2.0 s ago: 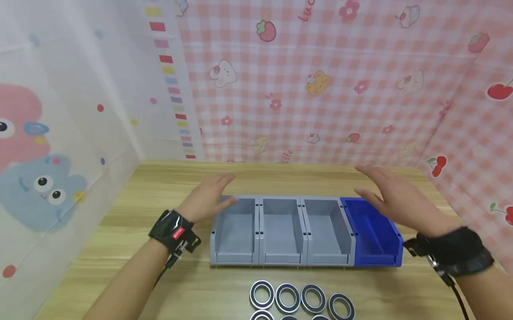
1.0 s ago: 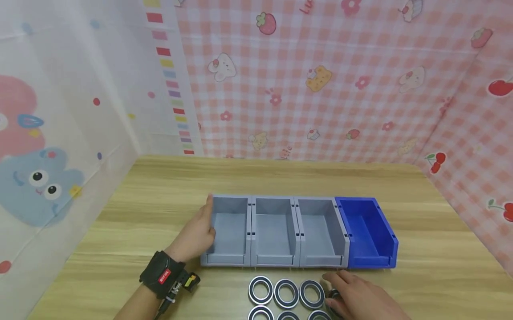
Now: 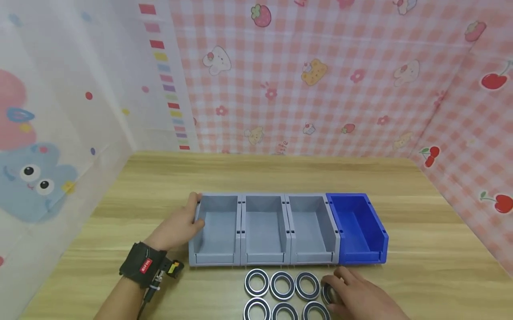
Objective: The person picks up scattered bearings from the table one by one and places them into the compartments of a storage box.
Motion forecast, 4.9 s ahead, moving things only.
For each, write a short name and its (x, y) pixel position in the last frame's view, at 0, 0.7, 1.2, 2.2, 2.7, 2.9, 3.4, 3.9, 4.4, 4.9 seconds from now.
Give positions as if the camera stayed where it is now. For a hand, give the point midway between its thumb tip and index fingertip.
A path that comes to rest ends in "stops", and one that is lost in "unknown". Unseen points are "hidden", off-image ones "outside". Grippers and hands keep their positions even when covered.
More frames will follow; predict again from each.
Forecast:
steel bearing with black seal: (331, 293) (332, 295) (353, 269) (351, 222) (347, 221) (346, 224) hidden hidden hidden (347, 229)
right hand: (319, 292) (321, 291) (341, 265) (342, 223) (339, 225) (338, 228) (338, 228) (336, 225) (339, 224) (342, 226)

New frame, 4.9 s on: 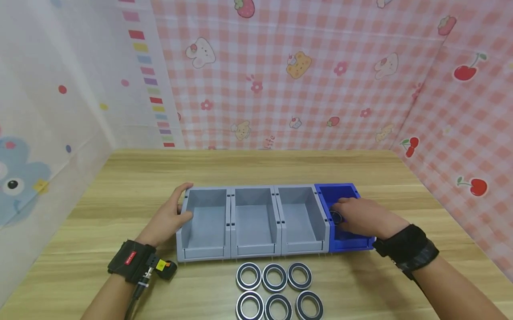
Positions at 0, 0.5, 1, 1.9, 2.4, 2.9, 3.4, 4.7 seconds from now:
right hand: (330, 217) (329, 221) (330, 240) (313, 269) (305, 284) (304, 289) (300, 302) (297, 300)

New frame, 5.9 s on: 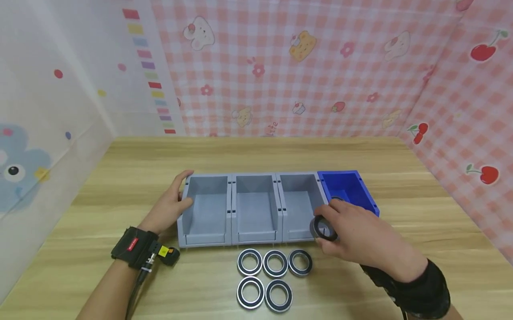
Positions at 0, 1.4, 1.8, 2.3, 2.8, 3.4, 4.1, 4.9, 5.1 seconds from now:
steel bearing with black seal: (325, 228) (352, 207) (348, 208) (343, 208) (342, 210) stops
right hand: (313, 226) (339, 206) (337, 206) (333, 209) (334, 211) (331, 212) (329, 206) stops

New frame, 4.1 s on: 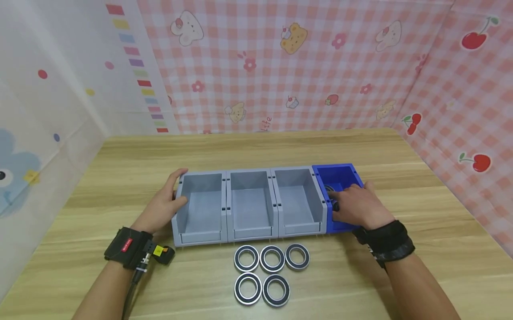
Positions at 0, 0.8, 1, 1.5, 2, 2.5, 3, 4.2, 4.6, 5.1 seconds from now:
steel bearing with black seal: (297, 257) (297, 257) (297, 257) (297, 257) (297, 257) (297, 257) (294, 258) (292, 258) (300, 252) (296, 225)
right hand: (324, 201) (325, 201) (326, 201) (329, 200) (310, 223) (290, 246) (286, 257) (290, 259) (294, 252) (291, 226)

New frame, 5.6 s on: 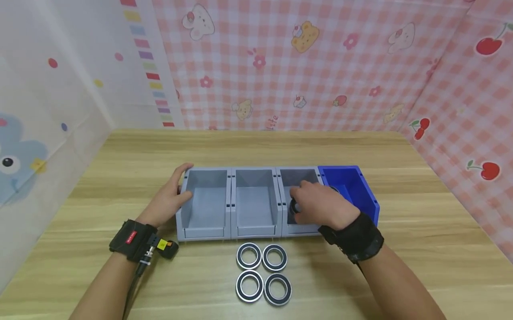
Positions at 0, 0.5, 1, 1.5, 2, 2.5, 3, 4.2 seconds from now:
steel bearing with black seal: (296, 207) (293, 201) hidden hidden hidden hidden (290, 195) (292, 197)
right hand: (293, 209) (291, 204) (288, 202) (289, 200) (289, 200) (287, 197) (289, 197) (268, 233)

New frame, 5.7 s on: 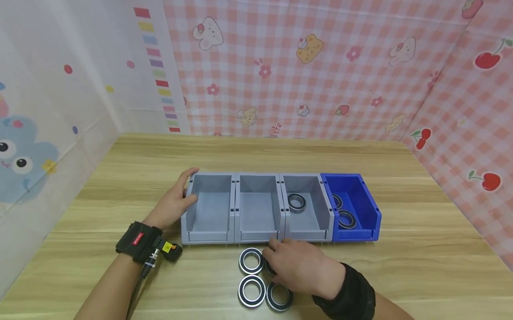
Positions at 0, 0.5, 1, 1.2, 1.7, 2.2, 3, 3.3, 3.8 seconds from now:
steel bearing with black seal: (272, 264) (272, 264) (269, 264) (269, 264) (270, 264) (276, 258) (287, 242) (289, 238) (295, 233)
right hand: (270, 266) (272, 261) (271, 262) (271, 263) (273, 265) (275, 257) (285, 242) (286, 239) (292, 236)

